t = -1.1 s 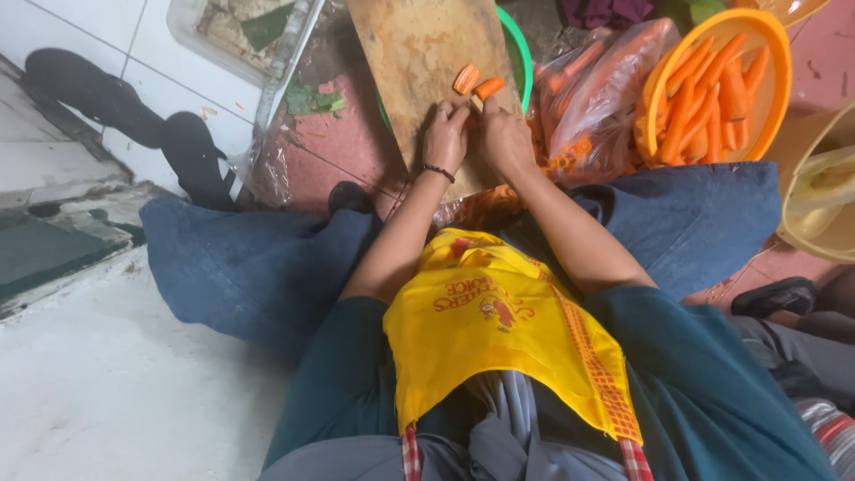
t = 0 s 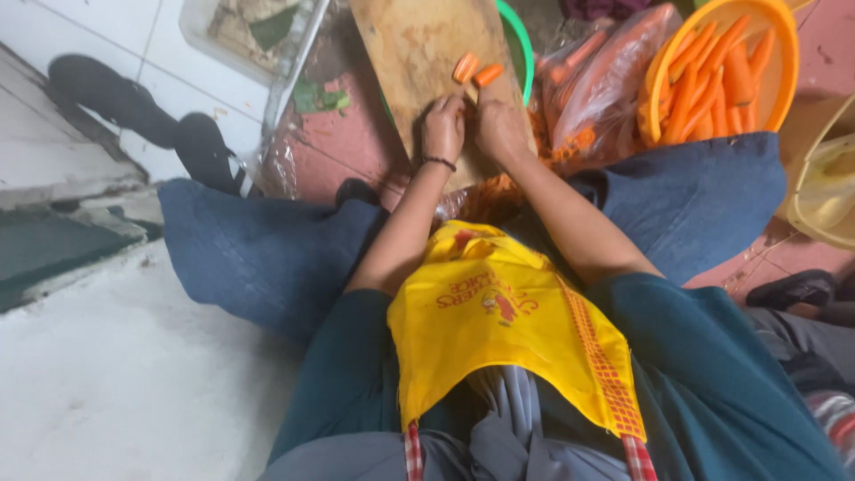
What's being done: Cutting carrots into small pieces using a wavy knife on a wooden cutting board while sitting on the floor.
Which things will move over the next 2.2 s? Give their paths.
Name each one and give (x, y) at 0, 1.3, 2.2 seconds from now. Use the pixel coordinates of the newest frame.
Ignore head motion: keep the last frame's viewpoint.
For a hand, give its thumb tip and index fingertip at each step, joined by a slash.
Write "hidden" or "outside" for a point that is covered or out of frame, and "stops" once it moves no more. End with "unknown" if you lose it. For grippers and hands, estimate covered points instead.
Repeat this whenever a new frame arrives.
ridged carrot piece: (465, 67) (465, 67) (433, 81)
left hand: (458, 118)/(462, 108) (452, 115)/(453, 112) (437, 84)/(439, 74)

